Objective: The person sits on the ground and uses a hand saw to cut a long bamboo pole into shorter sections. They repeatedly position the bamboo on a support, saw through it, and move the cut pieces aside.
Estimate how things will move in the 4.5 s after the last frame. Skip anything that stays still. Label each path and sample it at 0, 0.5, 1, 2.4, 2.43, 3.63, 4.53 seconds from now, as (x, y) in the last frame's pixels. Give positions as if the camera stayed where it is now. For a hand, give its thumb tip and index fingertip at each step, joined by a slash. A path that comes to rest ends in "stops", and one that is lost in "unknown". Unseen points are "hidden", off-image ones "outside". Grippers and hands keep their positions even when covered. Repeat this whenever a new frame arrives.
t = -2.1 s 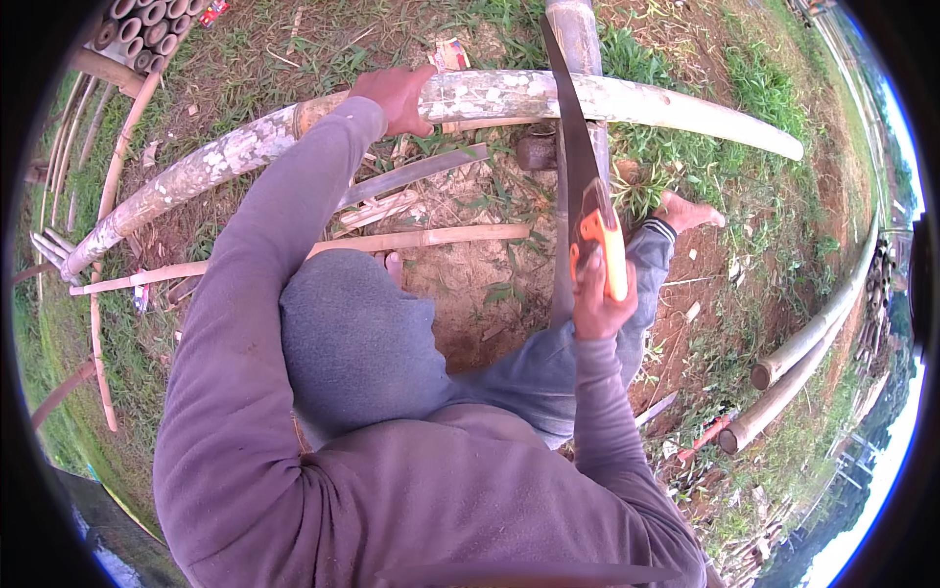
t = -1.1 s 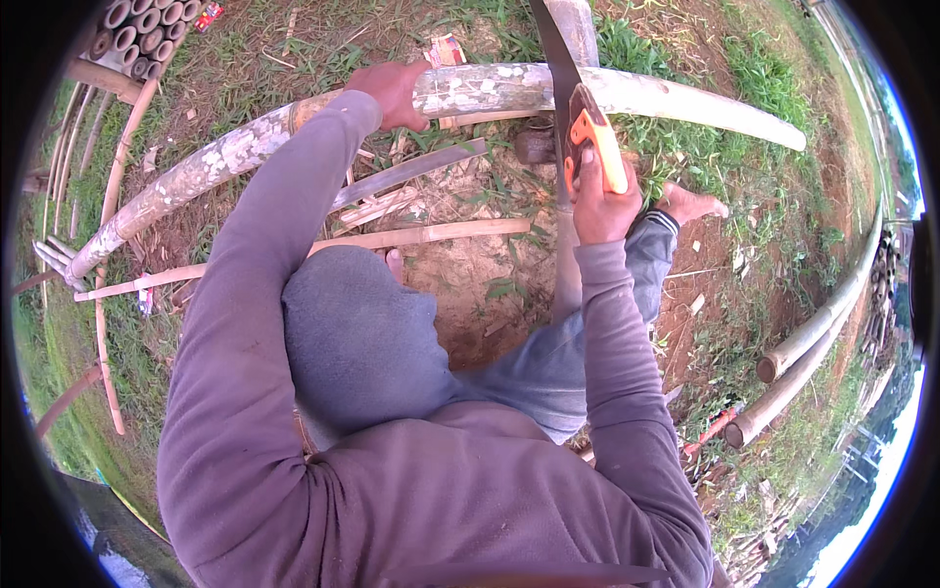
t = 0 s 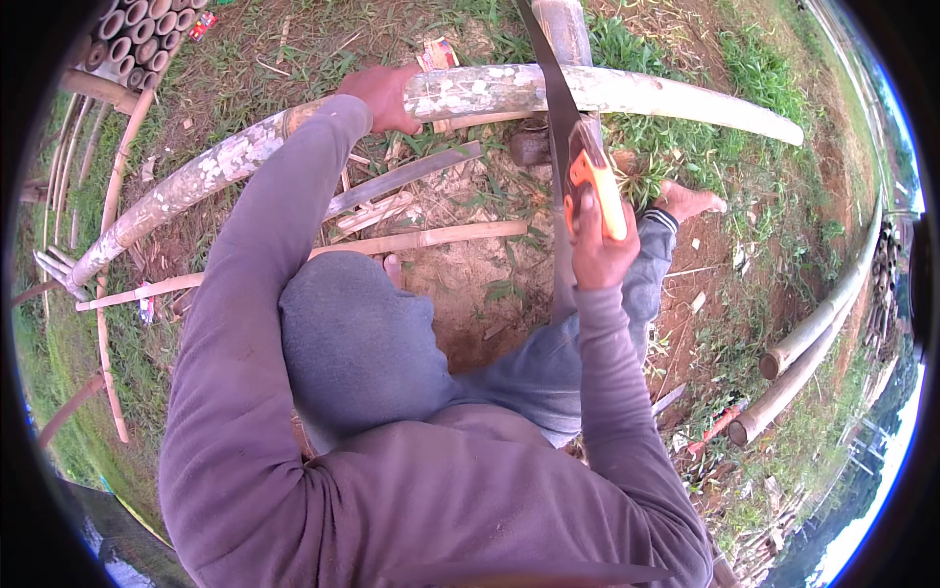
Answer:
hand saw with orange handle: (573, 129) (573, 103) (581, 195) (569, 104) (570, 123) (570, 123) (576, 180)
long mottled bamboo pole: (301, 123) (307, 119) (304, 124) (289, 125) (281, 129) (279, 125) (303, 123)
left hand: (416, 130)/(421, 73) (422, 128)/(430, 72) (427, 125)/(432, 73) (428, 124)/(435, 75) (424, 127)/(432, 76) (426, 126)/(436, 67) (433, 119)/(440, 71)
right hand: (586, 206)/(591, 207) (602, 150)/(613, 142) (598, 276)/(615, 254) (574, 162)/(583, 161) (574, 184)/(583, 181) (565, 175)/(583, 165) (601, 247)/(611, 223)

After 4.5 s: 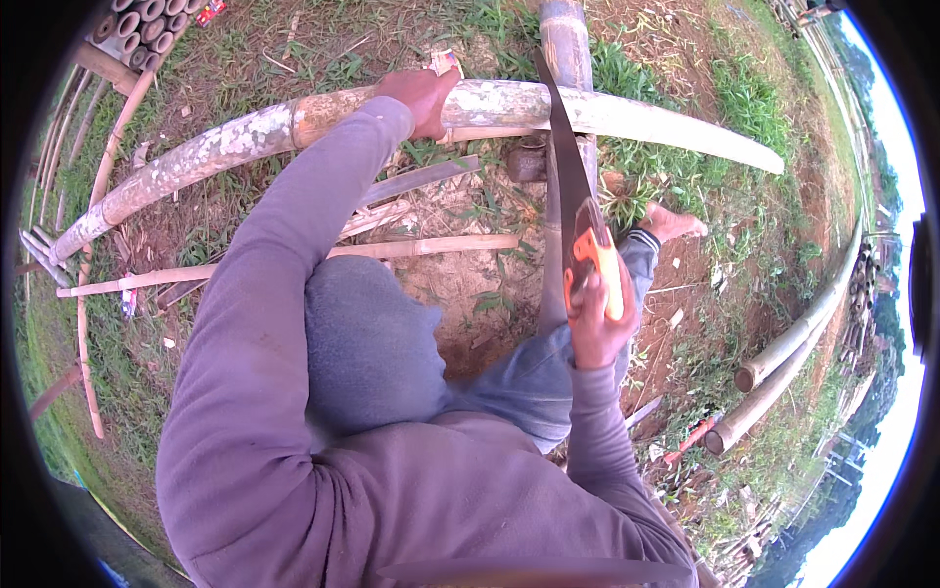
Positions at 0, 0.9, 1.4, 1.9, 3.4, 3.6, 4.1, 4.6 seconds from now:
hand saw with orange handle: (577, 198) (573, 124) (574, 135) (574, 140) (570, 146) (571, 151) (580, 234) (572, 248)
right hand: (598, 263)/(606, 240) (590, 171)/(593, 158) (589, 184)/(593, 173) (585, 192)/(582, 203) (590, 203)/(589, 204) (580, 223)/(580, 219) (590, 302)/(589, 300) (574, 306)/(579, 302)

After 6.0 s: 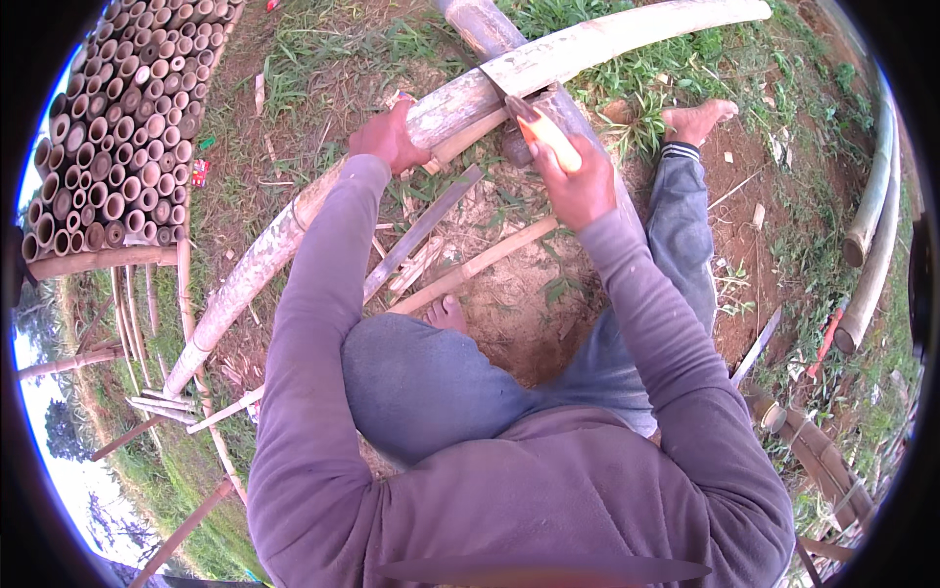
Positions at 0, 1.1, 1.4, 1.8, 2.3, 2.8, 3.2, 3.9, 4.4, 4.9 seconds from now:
hand saw with orange handle: (526, 116) (538, 153) (527, 130) (538, 155) (549, 177) (550, 183) (575, 229) (510, 117) stops
long mottled bamboo pole: (305, 206) (287, 220) (307, 205) (311, 205) (314, 204) (314, 204) (310, 206) stops
right hand: (539, 159)/(554, 159) (550, 209)/(560, 199) (553, 185)/(571, 155) (570, 202)/(584, 165) (583, 223)/(598, 189) (583, 227)/(596, 194) (605, 282)/(620, 246) (542, 165)/(554, 135) (543, 169)/(553, 140) (532, 163)/(545, 136)

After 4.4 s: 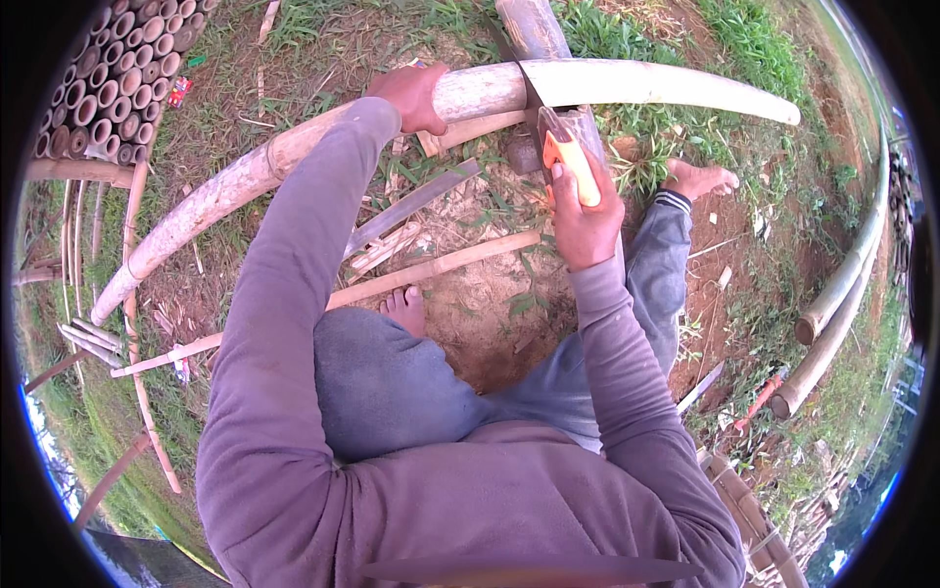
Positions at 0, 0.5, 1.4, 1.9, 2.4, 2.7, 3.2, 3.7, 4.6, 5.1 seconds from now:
hand saw with orange handle: (549, 125) (542, 121) (542, 119) (535, 115) (533, 134) (543, 210) (539, 156) (497, 246) stops
long mottled bamboo pole: (291, 148) (292, 150) (304, 142) (312, 135) (313, 138) (303, 150) (294, 176) (220, 272) (202, 364) outside
left hand: (434, 139)/(439, 78) (433, 133)/(436, 80) (427, 134)/(435, 73) (424, 129)/(431, 69) (418, 124)/(427, 65) (414, 127)/(423, 68) (419, 155)/(433, 99) (446, 271)/(454, 199) (195, 328)/(211, 288) (195, 564)/(180, 529)
right hand: (557, 188)/(573, 162) (546, 179)/(564, 155) (541, 177)/(564, 153) (533, 182)/(563, 155) (529, 203)/(559, 171) (538, 260)/(568, 225) (532, 212)/(557, 186) (568, 236)/(561, 203) (717, 180)/(691, 154) outside

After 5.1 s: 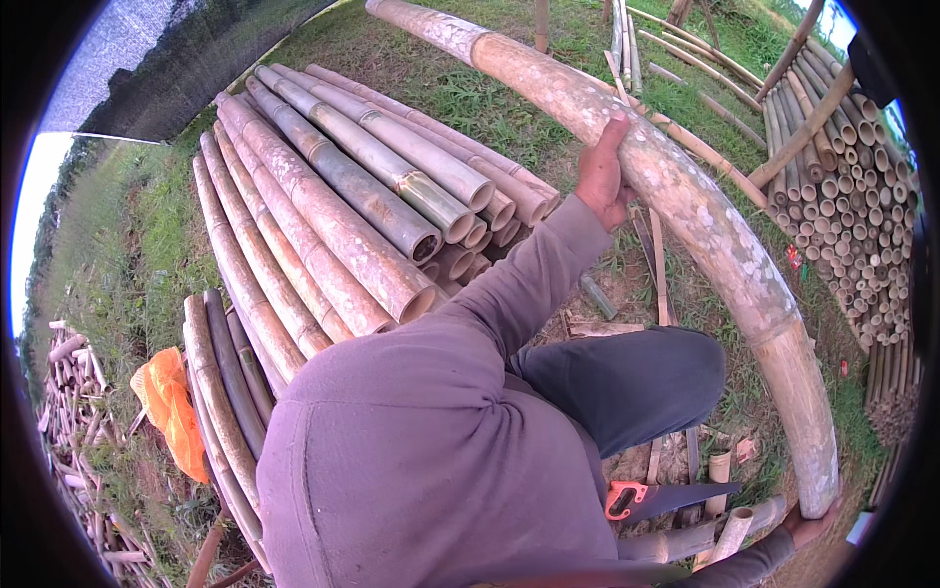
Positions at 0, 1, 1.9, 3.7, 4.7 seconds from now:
long mottled bamboo pole: (646, 154) (315, 166) hidden (714, 260) (714, 260)
shorter pale bamboo section: (727, 541) (727, 541) outside (691, 422) (691, 422)
flat split bamboo slat: (725, 467) (725, 467) (725, 467) (712, 411) (733, 416)
left hand: (618, 112)/(630, 123) (309, 133)/(287, 118) (725, 509)/(751, 520) (687, 370)/(698, 376) (727, 378)/(735, 389)
right hand: (841, 503)/(840, 481) (649, 377)/(688, 353) (605, 486)/(605, 489) (679, 510)/(705, 521) (704, 552)/(701, 549)

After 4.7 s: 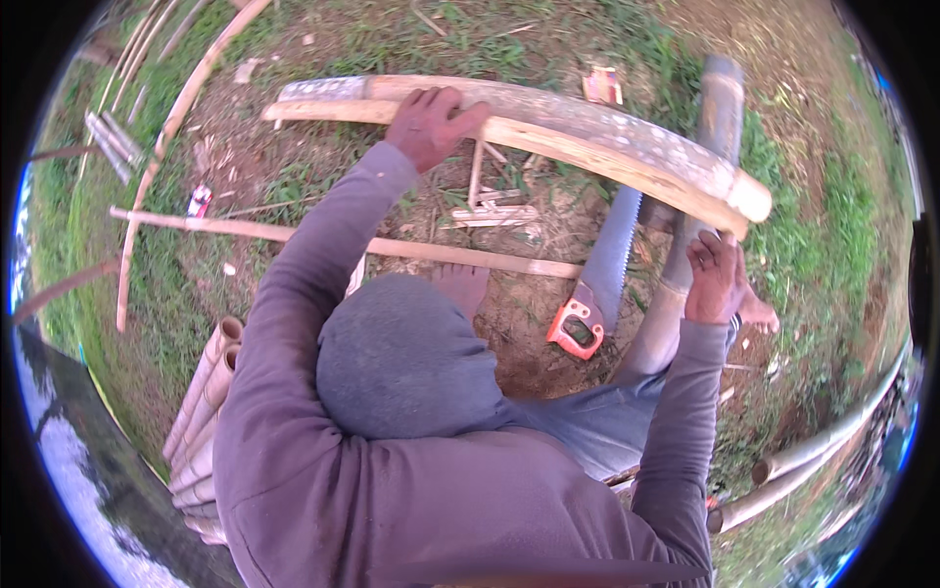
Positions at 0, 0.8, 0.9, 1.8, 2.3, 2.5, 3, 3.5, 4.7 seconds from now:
shorter pale bamboo section: (543, 112) (543, 112) (543, 112) (544, 119) outside outside (536, 85) (480, 91) (480, 91)
flat split bamboo slat: (521, 137) (577, 131) (577, 131) (540, 236) (476, 244) (468, 241) (476, 241) (456, 240) (410, 106)
left hand: (459, 123)/(483, 110) (476, 131)/(492, 101) (478, 132)/(494, 102) (528, 143)/(551, 84) outside unknown
right hand: (729, 245)/(721, 232) (704, 193)/(696, 193) (703, 194)/(695, 194) (647, 280)/(700, 262) (570, 280)/(586, 241) (572, 275)/(582, 241) (571, 275)/(587, 233) (599, 278)/(608, 247) (642, 195)/(650, 162)

